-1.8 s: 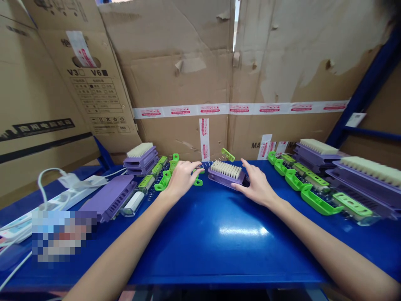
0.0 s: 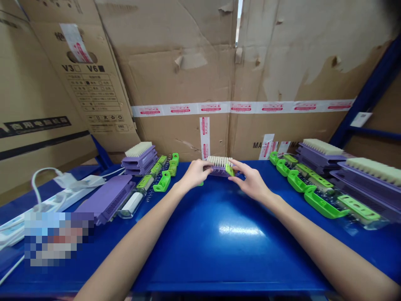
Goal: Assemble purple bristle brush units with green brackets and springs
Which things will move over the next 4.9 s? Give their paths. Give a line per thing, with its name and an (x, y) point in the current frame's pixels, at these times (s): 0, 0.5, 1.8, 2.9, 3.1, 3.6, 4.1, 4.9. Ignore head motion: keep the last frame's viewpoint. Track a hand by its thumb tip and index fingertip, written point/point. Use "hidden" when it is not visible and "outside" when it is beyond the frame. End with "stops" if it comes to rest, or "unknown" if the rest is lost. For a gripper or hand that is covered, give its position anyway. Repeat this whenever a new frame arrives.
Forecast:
flat green slotted plate: (229, 170) (230, 168) (133, 195) stops
green handle-shaped bracket: (200, 183) (200, 183) (200, 183) (200, 183) (200, 183) (202, 175) hidden hidden
left hand: (212, 170)/(216, 167) (221, 175)/(222, 162) (122, 197)/(124, 205) (128, 203)/(131, 202) (150, 195)/(152, 187) (194, 188)/(202, 185) unknown
right hand: (231, 176)/(229, 159) (229, 176)/(231, 158) (223, 186)/(219, 181) stops

